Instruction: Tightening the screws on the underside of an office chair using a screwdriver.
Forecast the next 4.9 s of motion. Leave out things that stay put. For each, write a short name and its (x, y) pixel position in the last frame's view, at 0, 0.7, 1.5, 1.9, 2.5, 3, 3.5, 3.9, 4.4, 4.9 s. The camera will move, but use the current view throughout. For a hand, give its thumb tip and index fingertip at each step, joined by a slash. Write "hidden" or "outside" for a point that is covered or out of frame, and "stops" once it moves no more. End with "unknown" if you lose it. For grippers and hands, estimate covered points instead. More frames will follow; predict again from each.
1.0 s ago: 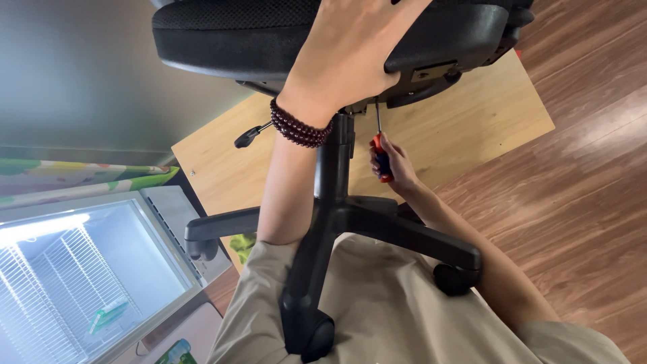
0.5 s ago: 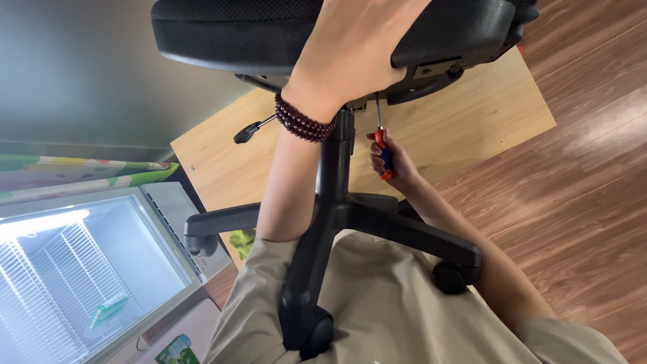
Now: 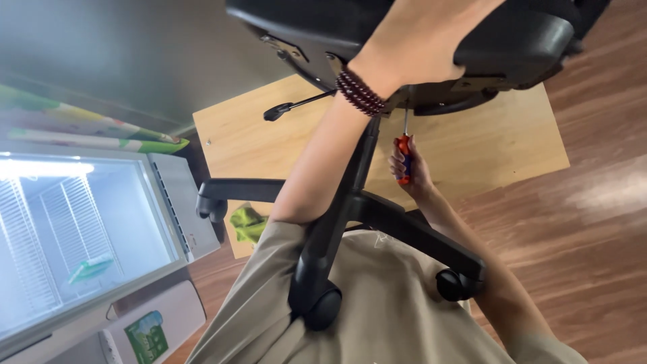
orange and blue screwdriver: (405, 151) (402, 161) (429, 179) (430, 185) (412, 157) (401, 157) (388, 159) (384, 161) (376, 165) (371, 163)
small metal screw: (209, 142) (209, 142) hidden hidden hidden hidden hidden hidden (338, 157) (339, 157)
right hand: (415, 136)/(396, 143) (405, 148)/(395, 160) (420, 174)/(421, 180) (415, 187)/(427, 194) (391, 155)/(385, 158) (383, 153)/(374, 152) (369, 152)/(366, 153) (366, 153)/(361, 154) (355, 161)/(353, 164) (351, 162)/(351, 165)

